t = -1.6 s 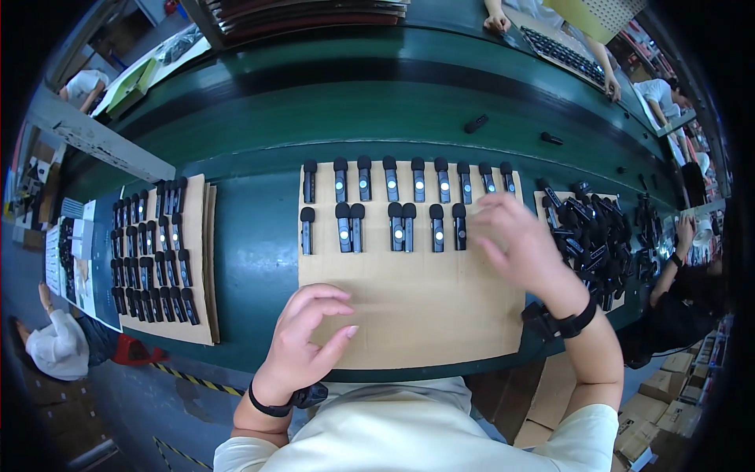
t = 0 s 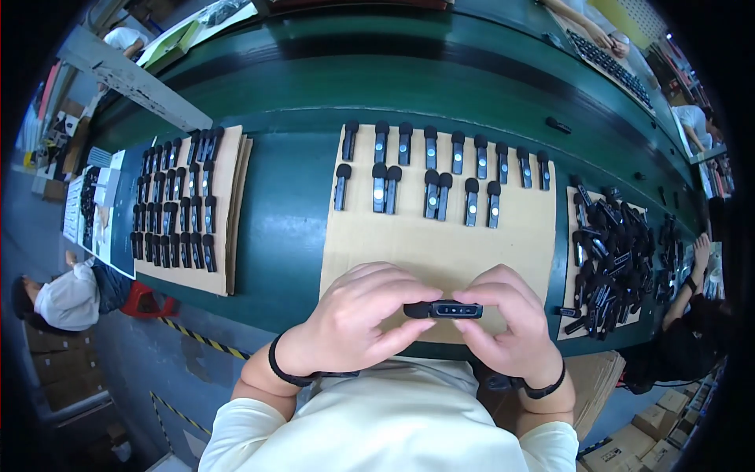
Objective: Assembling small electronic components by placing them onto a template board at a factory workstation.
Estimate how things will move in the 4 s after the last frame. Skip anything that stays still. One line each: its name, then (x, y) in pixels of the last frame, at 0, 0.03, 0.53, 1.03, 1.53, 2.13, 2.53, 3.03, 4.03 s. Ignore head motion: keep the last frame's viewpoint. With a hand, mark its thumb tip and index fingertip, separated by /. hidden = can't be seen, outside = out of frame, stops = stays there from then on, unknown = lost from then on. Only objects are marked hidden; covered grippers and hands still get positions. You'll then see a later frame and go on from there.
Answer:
black mini microphone: (444, 309) (444, 315) (481, 332) (460, 316) (448, 316) (498, 247) (527, 220) (519, 210) (519, 210)
black mini microphone: (638, 176) (638, 176) (638, 176) (638, 176) (638, 176) (638, 176) (638, 176) (638, 176) (592, 148)
left hand: (422, 324)/(431, 291) (423, 328)/(433, 296) (446, 332)/(453, 308) (435, 332)/(432, 298) (428, 323)/(428, 295) (412, 306)/(417, 279) (416, 305)/(420, 282) (411, 302)/(415, 277) (441, 74)/(434, 76)
right hand: (458, 318)/(459, 296) (453, 322)/(457, 300) (463, 328)/(473, 309) (455, 321)/(463, 303) (444, 322)/(460, 313) (500, 266)/(503, 247) (530, 249)/(532, 239) (531, 235)/(534, 224) (592, 150)/(591, 142)

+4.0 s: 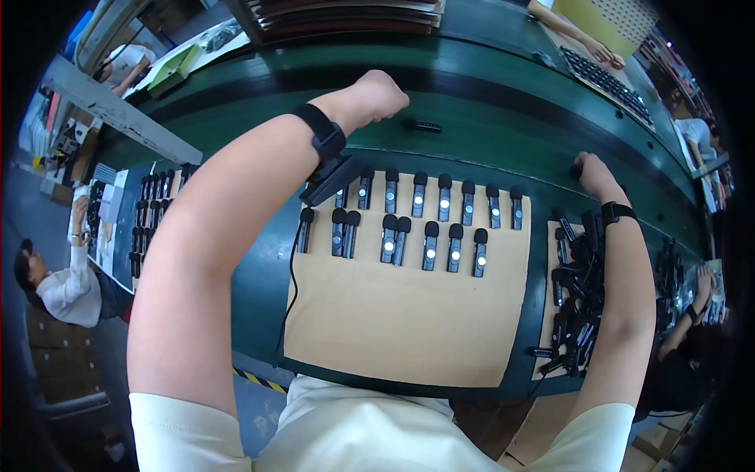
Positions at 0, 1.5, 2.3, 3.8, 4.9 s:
black mini microphone: (423, 125) (465, 132) (395, 359) (501, 262) (510, 248)
black mini microphone: (577, 170) (527, 312) (399, 399) (505, 309) (422, 359)
left hand: (409, 104)/(403, 107) (449, 126)/(443, 121) (370, 365)/(371, 346) (350, 350)/(344, 345) (380, 366)/(381, 344)
right hand: (580, 171)/(580, 162) (511, 302)/(525, 260) (402, 375)/(417, 351) (510, 287)/(512, 272) (436, 358)/(440, 345)

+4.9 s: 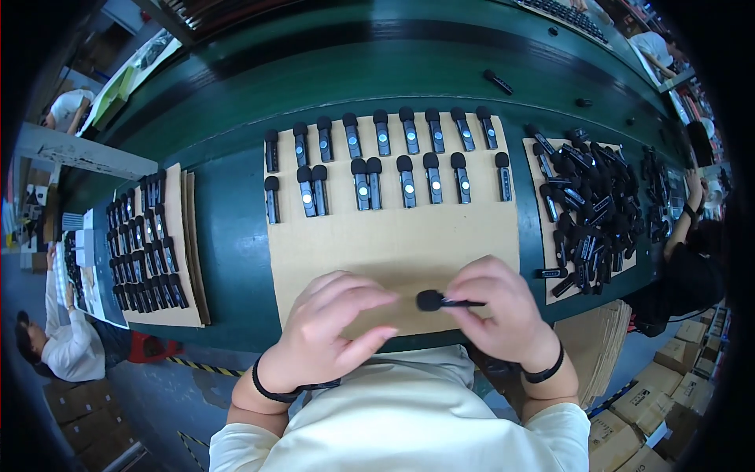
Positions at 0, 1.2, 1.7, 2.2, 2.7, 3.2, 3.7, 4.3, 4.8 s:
black mini microphone: (504, 176) (504, 176) (504, 176) (504, 176) (504, 176) (503, 173) (497, 184) (491, 193) (492, 178)
black mini microphone: (448, 301) (415, 322) (395, 311) (389, 310) (382, 292) (345, 284) (336, 283) (315, 294) (290, 289)
left hand: (393, 326)/(389, 302) (402, 332)/(401, 304) (384, 320)/(382, 293) (380, 312)/(384, 288) (369, 304)/(379, 283) (334, 296)/(334, 279) (328, 294)/(325, 277) (309, 306)/(303, 290) (288, 301)/(281, 287)
right hand: (450, 304)/(454, 287) (423, 328)/(428, 302) (406, 317)/(406, 292) (395, 324)/(386, 294) (411, 305)/(400, 276) (512, 195)/(523, 179) (516, 199)/(514, 185) (502, 223)/(495, 201) (506, 216)/(500, 185)

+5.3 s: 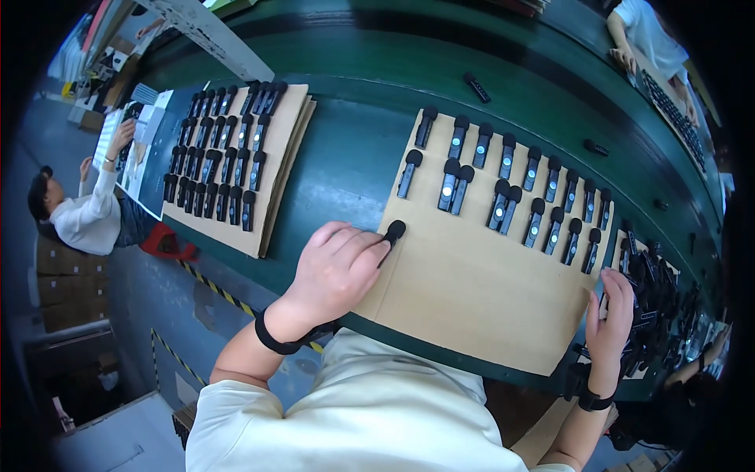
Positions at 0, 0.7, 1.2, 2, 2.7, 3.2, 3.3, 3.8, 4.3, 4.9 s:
black mini microphone: (389, 240) (398, 224) stops
black mini microphone: (477, 87) (477, 87) (477, 87) (412, 73) (429, 229) (434, 309) (434, 312) (443, 309) (422, 276) (420, 247)
black mini microphone: (596, 147) (596, 147) (596, 147) (538, 115) (526, 260) (482, 346) (483, 347) (498, 339) (484, 317) (505, 310)
left hand: (374, 263)/(385, 245) (387, 256)/(395, 229) (377, 133)/(372, 117) (398, 71)/(403, 60) (399, 240)/(395, 211) (419, 327)/(420, 300) (421, 329)/(423, 305) (429, 321)/(434, 300) (406, 291)/(416, 272) (401, 277)/(414, 262)
right hand: (599, 293)/(606, 273) (602, 303)/(604, 285) (634, 245)/(633, 230) (553, 127)/(548, 112) (517, 265)/(512, 233) (438, 329)/(445, 308) (440, 329)/(447, 309) (454, 327)/(467, 302) (463, 313)/(470, 287) (495, 319)/(501, 293)

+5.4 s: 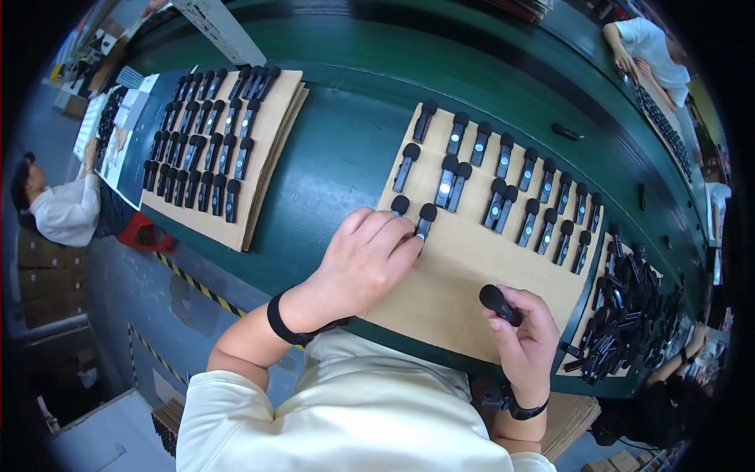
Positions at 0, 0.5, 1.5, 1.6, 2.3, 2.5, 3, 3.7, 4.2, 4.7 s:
black mini microphone: (500, 306) (473, 307) (468, 321) (468, 321) (465, 290) (464, 245) (451, 228) (457, 228) stops
black mini microphone: (566, 131) (566, 131) (566, 131) (566, 131) (566, 131) (566, 131) (566, 131) (566, 131) (442, 60) (450, 99)
black mini microphone: (642, 196) (642, 196) (642, 196) (642, 196) (642, 196) (642, 196) (642, 196) (642, 196) (582, 119) (643, 175)
left hand: (405, 262)/(416, 243) (421, 312)/(428, 282) (450, 324)/(460, 302) (450, 324)/(460, 301) (422, 297)/(429, 275) (387, 263)/(392, 244) (354, 199)/(354, 185) (409, 68)/(406, 63) (420, 72)/(419, 61) (416, 123)/(415, 104)
right hand: (488, 319)/(499, 296) (467, 318)/(474, 296) (462, 324)/(475, 306) (462, 323)/(475, 306) (462, 305)/(471, 287) (465, 272)/(469, 257) (450, 270)/(449, 251) (612, 164)/(609, 149) (585, 145)/(579, 140) (618, 212)/(609, 189)

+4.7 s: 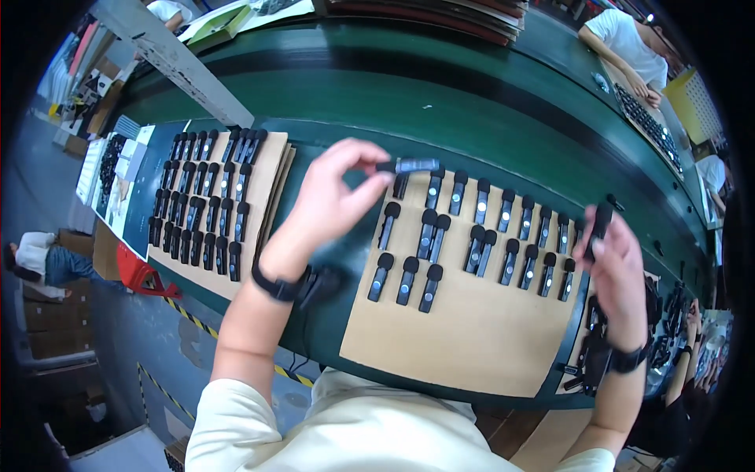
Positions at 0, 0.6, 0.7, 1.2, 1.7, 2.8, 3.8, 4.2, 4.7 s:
black mini microphone: (408, 165) (464, 352) (466, 353) (460, 356) (453, 363) (464, 296) (461, 287) stops
black mini microphone: (598, 230) (496, 361) (500, 364) (516, 377) (506, 379) (507, 359) (493, 354) (476, 364) (469, 364)
left hand: (386, 181)/(383, 162) (425, 358)/(431, 356) (426, 357)/(433, 357) (433, 362)/(440, 343) (445, 372)/(453, 350) (440, 307)/(456, 296) (454, 347)/(466, 321) (455, 373)/(469, 346) (456, 371)/(469, 349)
right hand: (594, 239)/(586, 213) (446, 362)/(471, 316) (450, 356)/(472, 318) (471, 364)/(482, 339) (455, 375)/(470, 352) (492, 364)/(491, 342) (483, 362)/(490, 333) (471, 375)/(483, 347) (468, 369)/(484, 351)

